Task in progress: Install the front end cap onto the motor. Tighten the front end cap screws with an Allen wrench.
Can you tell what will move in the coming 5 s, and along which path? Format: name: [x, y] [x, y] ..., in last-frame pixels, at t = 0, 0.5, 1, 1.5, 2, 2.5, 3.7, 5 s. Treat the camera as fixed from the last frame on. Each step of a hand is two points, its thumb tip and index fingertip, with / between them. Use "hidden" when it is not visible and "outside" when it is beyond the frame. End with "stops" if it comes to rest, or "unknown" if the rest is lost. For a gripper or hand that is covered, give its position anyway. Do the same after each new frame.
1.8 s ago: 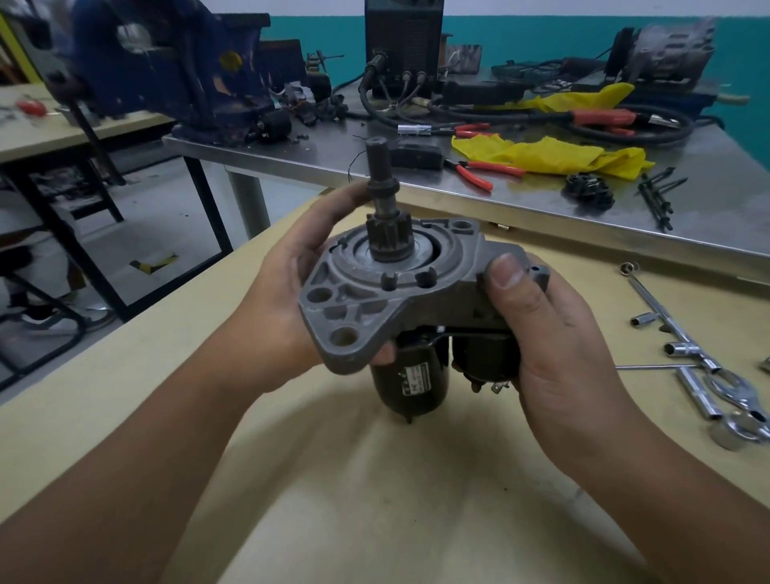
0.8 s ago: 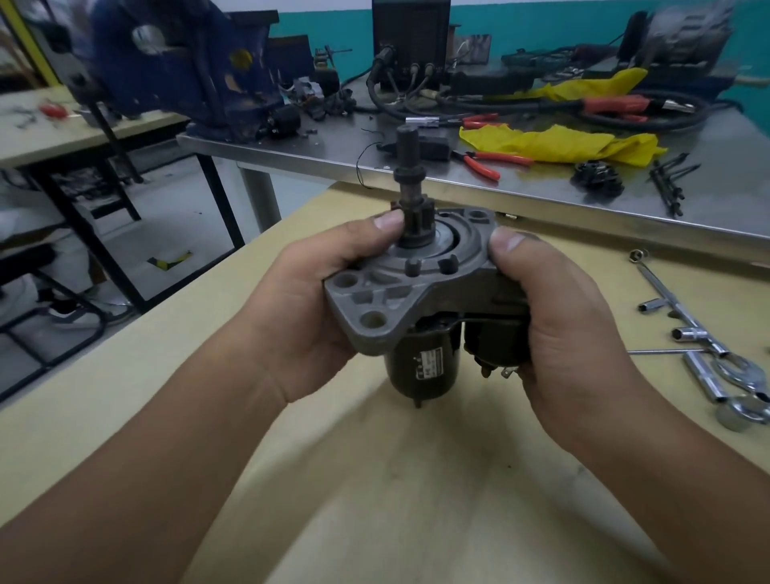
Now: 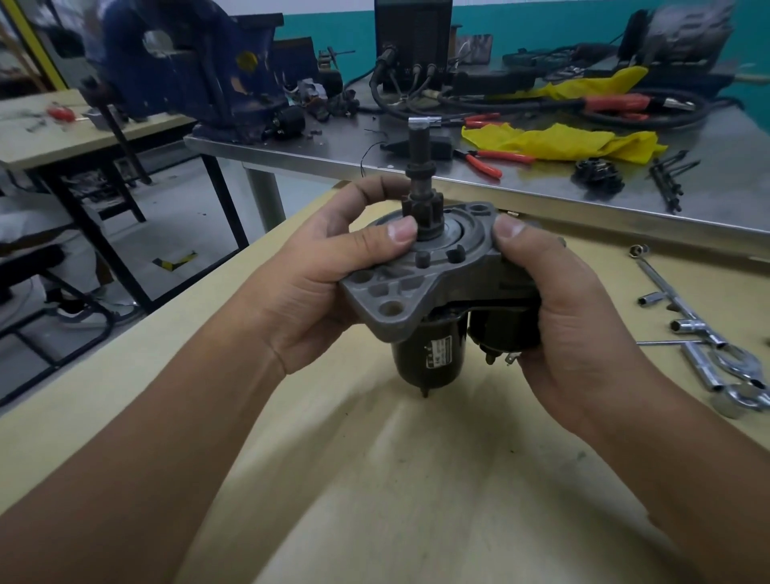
black starter motor body: [430, 349] [423, 347] [409, 340] [416, 343] [425, 345] [439, 345] [442, 351] [590, 379]
gray metal front end cap: [430, 265] [412, 262] [380, 242] [389, 259] [396, 265] [418, 268] [423, 273] [589, 286]
left hand: [421, 245]/[413, 194] [419, 330]/[388, 211] [388, 274]/[366, 194] [396, 298]/[372, 199] [410, 314]/[377, 204] [424, 330]/[404, 210] [432, 330]/[405, 217] [619, 355]/[556, 235]
right hand: [496, 229]/[467, 242] [472, 273]/[468, 232] [430, 324]/[446, 244] [435, 327]/[447, 255] [443, 317]/[451, 250] [511, 246]/[464, 236] [485, 241]/[458, 257] [745, 456]/[711, 407]

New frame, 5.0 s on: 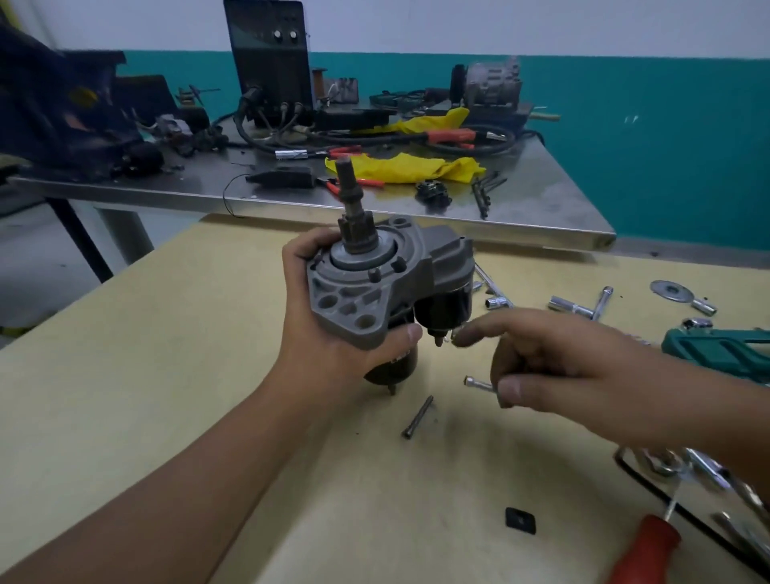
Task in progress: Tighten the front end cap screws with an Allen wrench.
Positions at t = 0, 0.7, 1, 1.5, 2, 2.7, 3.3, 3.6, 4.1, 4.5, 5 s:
black starter motor body: [391, 352] [401, 362] [399, 361] [391, 352] [381, 352] [381, 357] [384, 359] [377, 356] [377, 354] [347, 337] [330, 325]
gray metal front end cap: [379, 277] [394, 282] [389, 281] [368, 278] [349, 276] [362, 278] [369, 278] [359, 280] [346, 281] [349, 255] [338, 258]
silver socket head screw: [480, 384] [438, 229] [431, 240] [408, 249] [387, 257] hidden hidden hidden [387, 236] stops
silver socket head screw: [417, 417] [417, 417] [417, 417] [417, 417] [417, 417] [417, 417] [417, 417] [417, 417] [417, 417] [375, 402] [432, 238]
left hand: [412, 329]/[346, 240] [411, 335]/[373, 249] [426, 335]/[378, 238] [433, 340]/[371, 220] [401, 321]/[344, 248] [421, 334]/[355, 245] [407, 339]/[354, 243] [396, 329]/[346, 244] [403, 302]/[328, 237] [387, 290]/[313, 217] [358, 302]/[298, 215]
right hand: [495, 385]/[459, 352] [429, 241]/[423, 204] [428, 243]/[428, 218] [421, 247]/[393, 242] [411, 260]/[373, 241] [392, 254]/[373, 245] [408, 263]/[418, 256] [384, 250]/[380, 251] [352, 227]/[396, 237] [380, 404]/[364, 392] [441, 245]/[420, 225]

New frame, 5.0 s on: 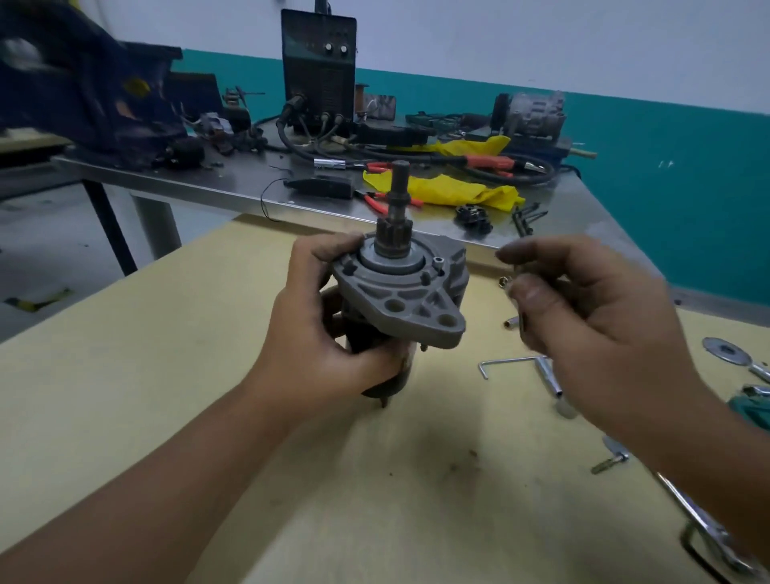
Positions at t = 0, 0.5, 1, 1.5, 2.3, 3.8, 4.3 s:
black starter motor body: [383, 355] [373, 356] [371, 354] [373, 372] [419, 405] [380, 409] [352, 393]
gray metal front end cap: [399, 283] [400, 297] [379, 301] [383, 298] [438, 308] [401, 332] [357, 297]
silver socket head screw: [517, 277] [444, 262] [394, 276] [401, 281] [387, 281] [387, 281] hidden
silver socket head screw: [609, 462] [609, 462] [609, 462] [609, 462] [612, 462] hidden [434, 237]
left hand: [413, 332]/[365, 233] [425, 369]/[363, 261] [426, 360]/[364, 259] [380, 328]/[366, 260] [422, 368]/[396, 286] [369, 376]/[366, 314] [355, 320]/[373, 276]
right hand: [516, 282]/[501, 260] [445, 253]/[458, 232] [386, 268]/[384, 256] [396, 275]/[371, 271] [622, 476]/[599, 442] [460, 277]/[486, 265] [440, 237]/[479, 220]

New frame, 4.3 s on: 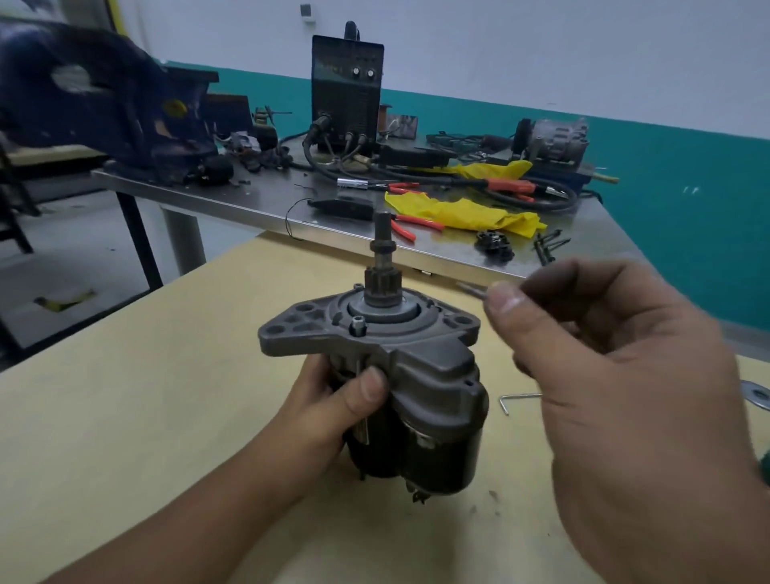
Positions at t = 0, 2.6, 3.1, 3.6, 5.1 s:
black starter motor body: [379, 436] hidden hidden [393, 433] [503, 404]
gray metal front end cap: [387, 337] hidden hidden [377, 348] [489, 329]
silver socket head screw: [473, 290] hidden [429, 352] [428, 355] [543, 328]

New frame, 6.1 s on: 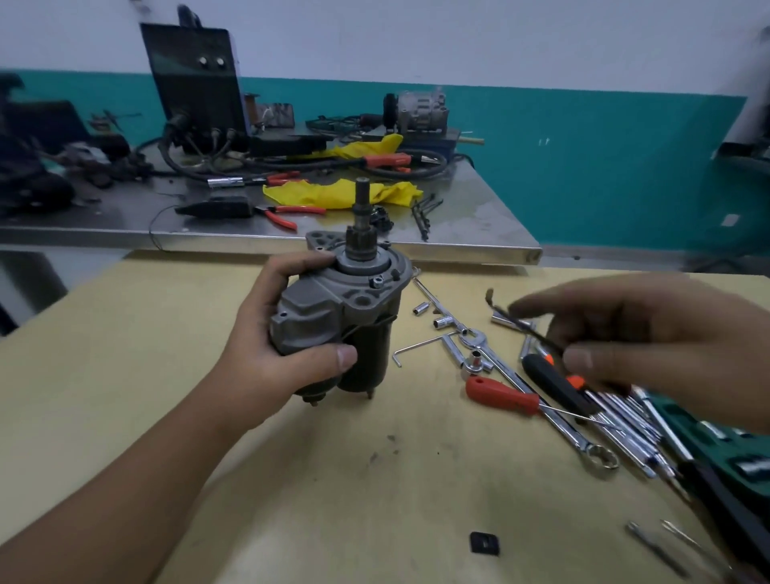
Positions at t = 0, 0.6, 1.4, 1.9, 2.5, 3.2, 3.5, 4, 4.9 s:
black starter motor body: [365, 355] [365, 343] [364, 346] [370, 346] stops
black Allen wrench: [532, 331] [425, 156] [402, 194] [391, 190] [403, 195] [402, 196] [404, 191] [403, 191] [400, 197]
left hand: [346, 351]/[329, 257] [350, 339]/[334, 252] [346, 340]/[327, 257] [354, 334]/[333, 254] [353, 336]/[332, 256] [354, 336]/[335, 253] [359, 341]/[347, 251] stops
right hand: [522, 369]/[480, 322] [397, 204]/[398, 189] [377, 240]/[385, 233] [382, 224]/[368, 223] [385, 213]/[379, 223] [377, 232]/[386, 219] [379, 229]/[398, 225] [383, 236]/[394, 226] [393, 223]/[379, 215]

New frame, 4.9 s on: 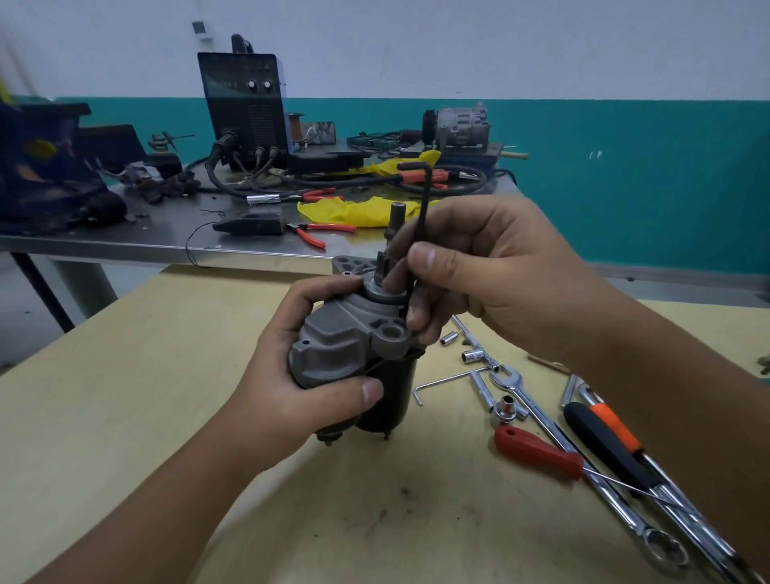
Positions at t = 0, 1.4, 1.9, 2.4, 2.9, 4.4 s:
left hand: [370, 383]/[359, 282] [370, 390]/[359, 285] [367, 395]/[360, 286] [370, 399]/[361, 290] [372, 392]/[363, 286] [374, 388]/[358, 287]
right hand: [411, 257]/[396, 249] [403, 261]/[394, 240] [400, 268]/[411, 262] [409, 257]/[402, 261] [391, 260]/[434, 268] [475, 164]/[428, 175]

